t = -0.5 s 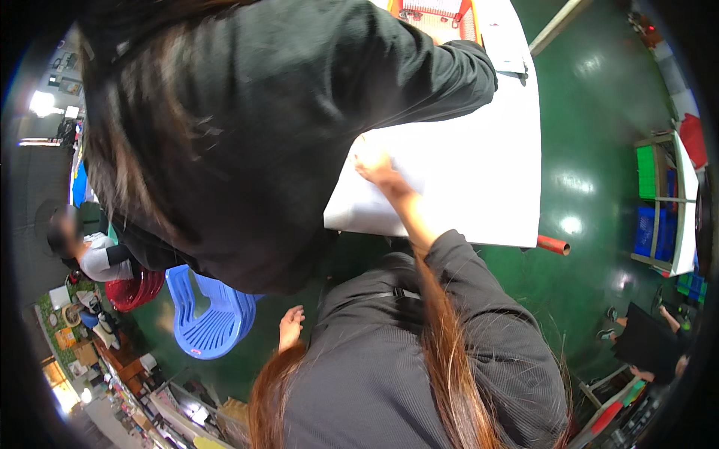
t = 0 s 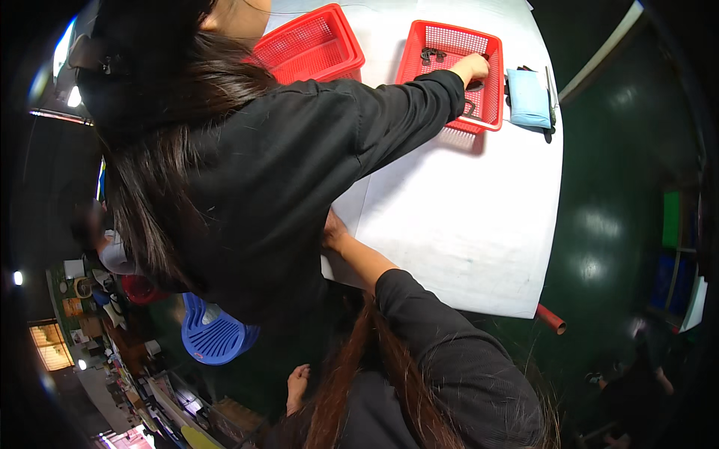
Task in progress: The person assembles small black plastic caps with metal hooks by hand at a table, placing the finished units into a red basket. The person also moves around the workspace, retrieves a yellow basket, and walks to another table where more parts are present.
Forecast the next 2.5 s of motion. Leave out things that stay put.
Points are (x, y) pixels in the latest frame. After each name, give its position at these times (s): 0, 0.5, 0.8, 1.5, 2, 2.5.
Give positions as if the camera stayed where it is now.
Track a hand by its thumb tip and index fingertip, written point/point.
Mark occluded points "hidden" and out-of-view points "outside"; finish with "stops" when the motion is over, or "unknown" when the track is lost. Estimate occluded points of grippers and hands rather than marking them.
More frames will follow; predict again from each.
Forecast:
small metal hooks: hidden hidden (312, 194) (309, 187) (301, 186) (327, 184)
left hand: (307, 371)/(308, 366) (334, 314)/(341, 314) (325, 221)/(304, 201) (328, 304)/(324, 288) (317, 343)/(314, 333) (343, 369)/(339, 362)
right hand: (307, 231)/(296, 208) (353, 220)/(349, 201) (370, 240)/(366, 222) (315, 192)/(318, 186) (313, 184)/(316, 181) (337, 176)/(340, 172)

